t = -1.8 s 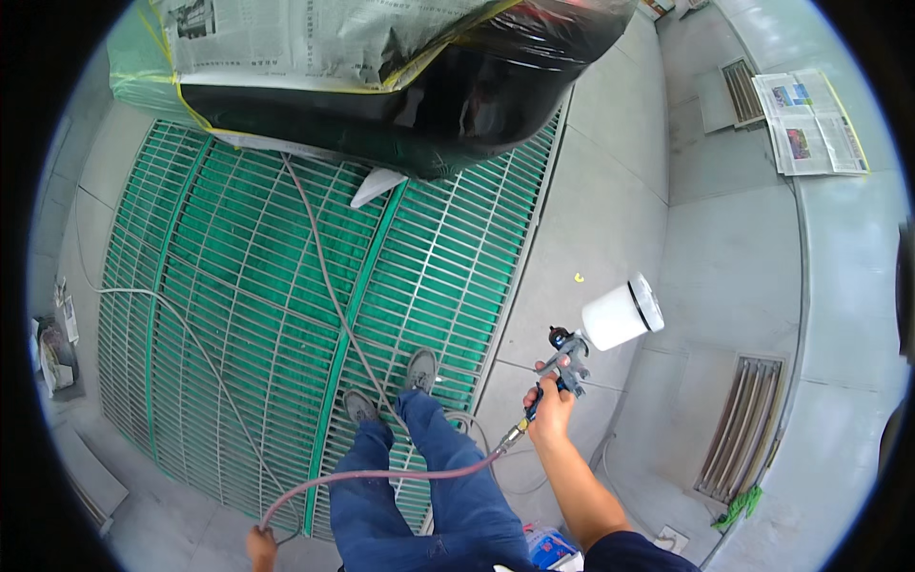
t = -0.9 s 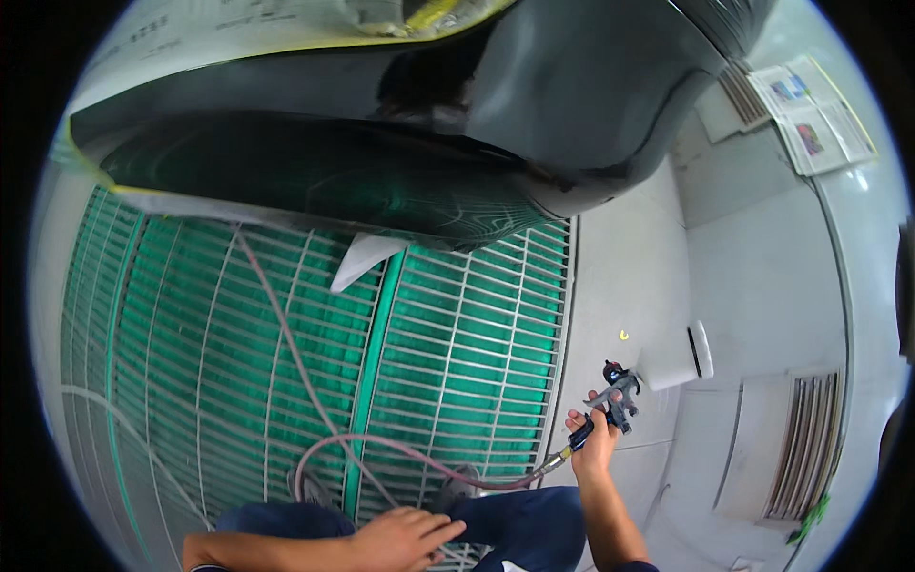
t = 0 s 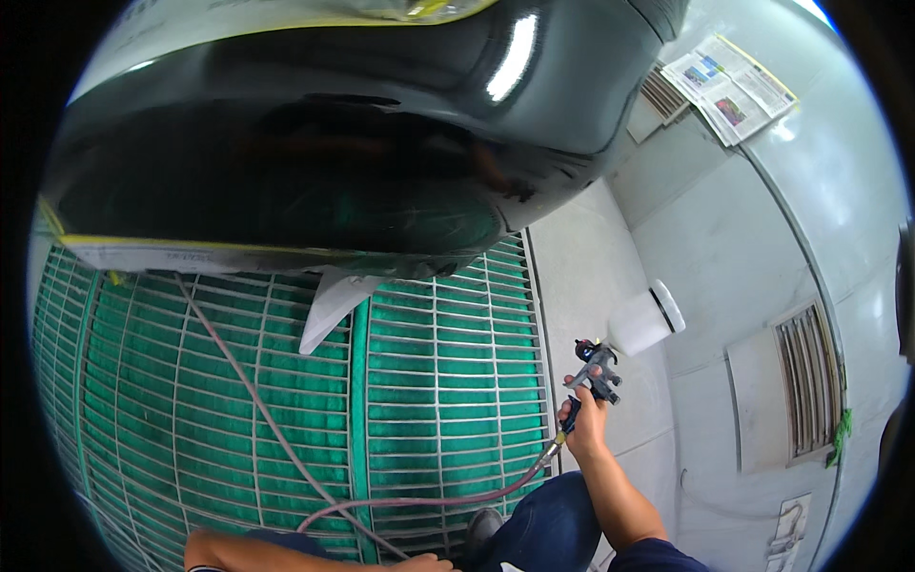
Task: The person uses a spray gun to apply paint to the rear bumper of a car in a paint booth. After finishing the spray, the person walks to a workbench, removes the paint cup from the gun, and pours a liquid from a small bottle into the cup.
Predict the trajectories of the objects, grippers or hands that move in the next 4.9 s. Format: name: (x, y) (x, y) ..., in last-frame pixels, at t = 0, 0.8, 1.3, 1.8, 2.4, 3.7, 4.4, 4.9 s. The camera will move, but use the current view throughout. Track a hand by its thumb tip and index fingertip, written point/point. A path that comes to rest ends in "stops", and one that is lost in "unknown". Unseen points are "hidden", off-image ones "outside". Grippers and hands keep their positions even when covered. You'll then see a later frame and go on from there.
spray gun with white paint cup: (606, 353) (605, 350) (612, 356) (611, 359) (611, 367) (356, 353) (566, 330) (597, 323)
pink air hose: (436, 502) (428, 501) (431, 504) (423, 507) (421, 507) (318, 525) (423, 499) (429, 500)
right hand: (579, 389)/(579, 380) (584, 380)/(579, 379) (591, 383)/(578, 384) (589, 388)/(577, 388) (584, 397)/(580, 382) (342, 409)/(343, 407) (545, 365)/(538, 355) (566, 361)/(554, 369)

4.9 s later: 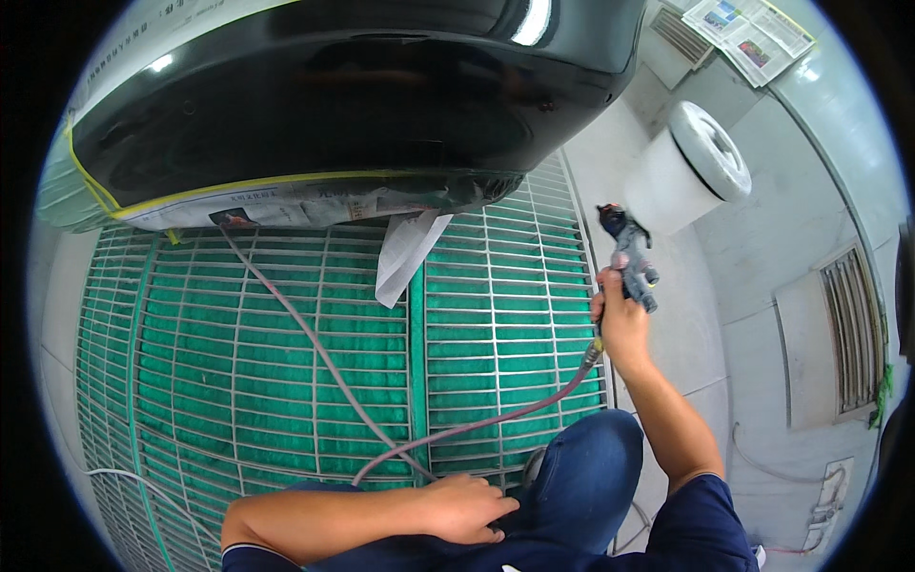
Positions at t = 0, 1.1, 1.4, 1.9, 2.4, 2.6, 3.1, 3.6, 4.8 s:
spray gun with white paint cup: (636, 232) (571, 218) (658, 211) (682, 209) (406, 185) (374, 138) (654, 168) (738, 190) outside
pink air hose: (486, 422) (456, 426) (521, 419) (525, 408) (471, 408) (460, 389) (512, 430) (558, 417) (475, 402)
left hand: (498, 537)/(511, 505) (502, 496)/(501, 465) (488, 476)/(483, 447) (480, 453)/(473, 426) (465, 407)/(456, 376) (449, 390)/(438, 356) (447, 399)/(437, 368) (441, 407)/(431, 379) (434, 386)/(426, 364)
right hand: (611, 270)/(601, 281) (544, 272)/(541, 254) (642, 254)/(630, 242) (656, 245)/(650, 240) (406, 263)/(409, 258) (370, 229)/(375, 243) (641, 226)/(622, 205) (718, 219)/(711, 219) outside/(415, 57)

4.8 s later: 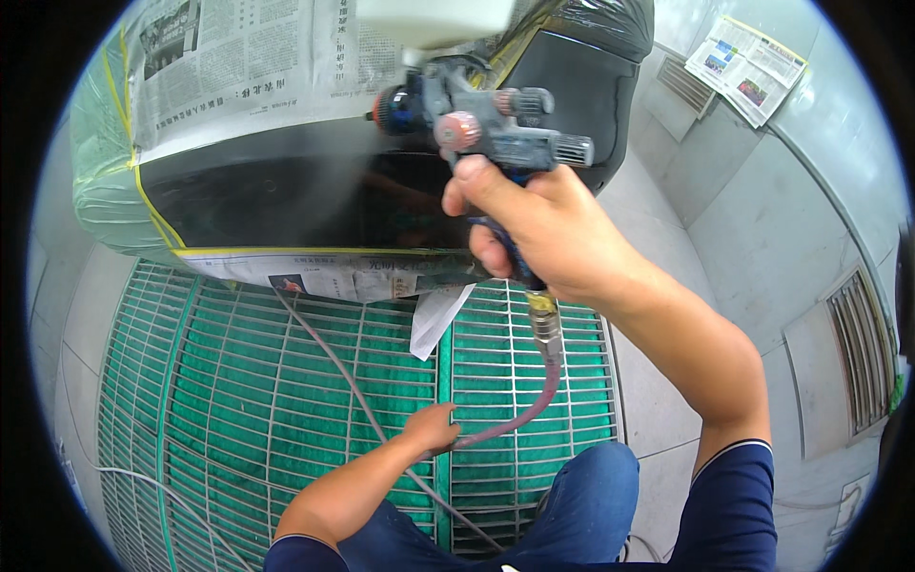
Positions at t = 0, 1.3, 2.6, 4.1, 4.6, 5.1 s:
spray gun with white paint cup: (446, 93) (734, 184) (727, 148) (713, 76) (681, 65) (651, 52)
pink air hose: (493, 432) (580, 424) (640, 391) (764, 308) (716, 233) (690, 215)
left hand: (458, 427)/(452, 409) (448, 451)/(451, 437) (447, 465)/(445, 446) (698, 418)/(677, 402) (678, 334)/(659, 317) (671, 319)/(661, 326)
right hand: (461, 159)/(458, 203) (720, 208)/(711, 219) (726, 179)/(714, 178) (737, 103)/(722, 111) (699, 87)/(686, 91) (653, 70)/(650, 74)

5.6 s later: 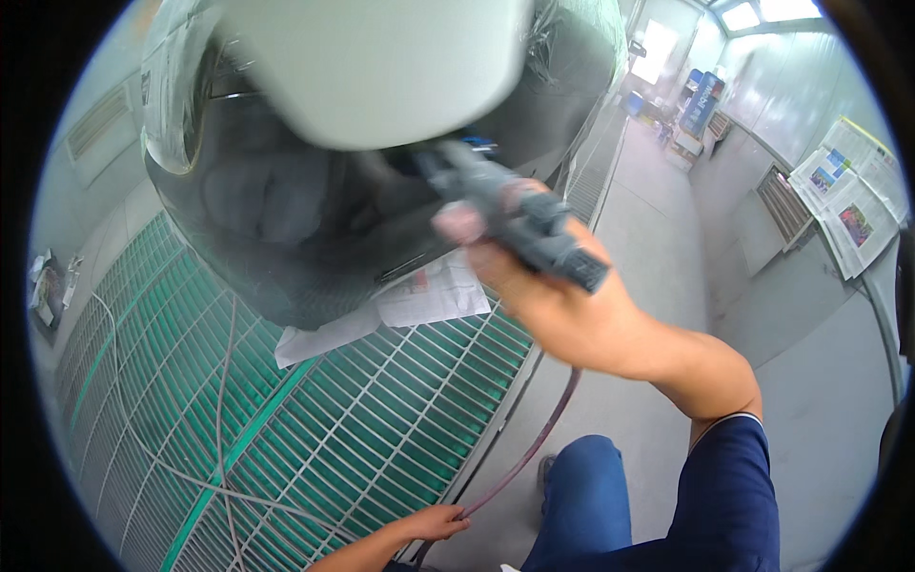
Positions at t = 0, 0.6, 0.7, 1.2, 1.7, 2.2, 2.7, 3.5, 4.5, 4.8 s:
spray gun with white paint cup: (465, 164) (552, 123) (594, 118) (650, 118) (649, 119) (632, 116) (618, 152) (262, 311) (641, 142) (644, 141)
pink air hose: (529, 455) (563, 387) (584, 359) (625, 292) (608, 265) (625, 290) (585, 389) (496, 476) (615, 294) (604, 279)
left hand: (473, 521)/(460, 525) (475, 498)/(463, 496) (488, 481)/(474, 480) (539, 419)/(531, 422) (564, 371)/(548, 351) (551, 391)/(543, 373) (471, 455)/(481, 430) (405, 509)/(413, 490) (541, 372)/(539, 355) (547, 350)/(540, 336)
right hand: (478, 260)/(469, 211) (562, 171)/(541, 175) (601, 154)/(580, 154) (649, 136)/(638, 141) (638, 129)/(635, 138) (630, 137)/(628, 153) (626, 198)/(618, 199) (325, 354)/(323, 342) (639, 162)/(628, 162) (636, 157)/(631, 160)

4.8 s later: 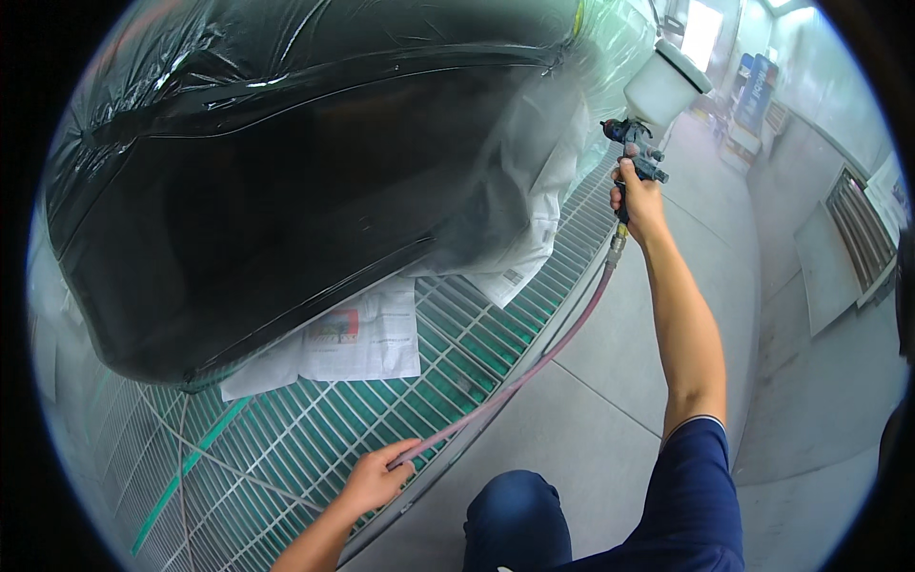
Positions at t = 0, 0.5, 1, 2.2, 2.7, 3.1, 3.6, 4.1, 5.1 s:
spray gun with white paint cup: (636, 132) (544, 184) (184, 420) (325, 352) (588, 192) (578, 197) (327, 380) (146, 438) (509, 272)
pink air hose: (515, 386) (468, 474) outside (360, 560) (473, 453) (476, 439) (340, 564) (272, 568) (435, 491)
left hand: (410, 468)/(415, 444) (366, 526)/(374, 503) (286, 571)/(298, 559) (316, 567)/(327, 551) (398, 506)/(407, 484) (386, 498)/(393, 474) (288, 568)/(296, 552) outside (356, 532)/(366, 514)
right hand: (621, 159)/(616, 166) (535, 233)/(533, 254) (214, 469)/(207, 449) (329, 398)/(338, 390) (571, 228)/(568, 223) (565, 234)/(565, 239) (330, 421)/(335, 409) (177, 462)/(173, 450) (497, 310)/(494, 305)

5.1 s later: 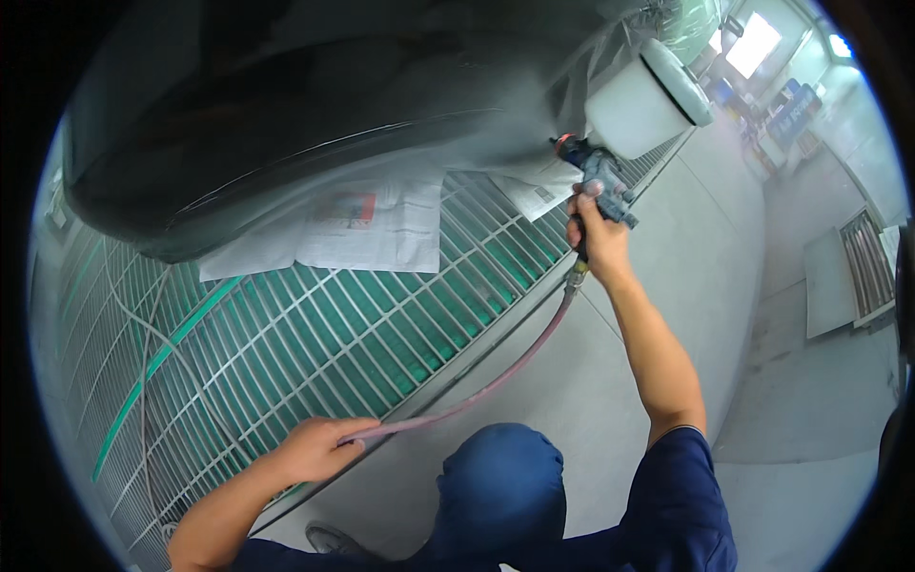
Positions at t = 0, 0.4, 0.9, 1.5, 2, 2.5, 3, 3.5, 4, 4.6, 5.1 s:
spray gun with white paint cup: (600, 162) (628, 151) (451, 215) (164, 320) (444, 220) (608, 172) (445, 227) (208, 321) (384, 240) (574, 193) (353, 274)
pink air hose: (479, 396) (509, 339) (391, 444) (298, 470) (387, 429) (472, 360) (376, 416) (308, 451) (365, 419) (462, 356) (355, 402)
left hand: (361, 448)/(375, 425) (399, 404)/(408, 381) (301, 476)/(314, 453) (245, 509)/(251, 491) (310, 473)/(324, 453) (377, 423)/(388, 401) (300, 463)/(309, 442) (265, 492)/(271, 474) (305, 470)/(312, 450) (397, 405)/(405, 381) (315, 445)/(322, 426)
right hand: (582, 196)/(574, 194) (610, 172)/(607, 181) (437, 260)/(443, 259) (198, 342)/(198, 326) (428, 260)/(435, 259) (584, 194)/(582, 203) (421, 250)/(431, 246) (251, 341)/(232, 318) (362, 277)/(367, 260) (555, 215)/(560, 216) (365, 284)/(363, 260)

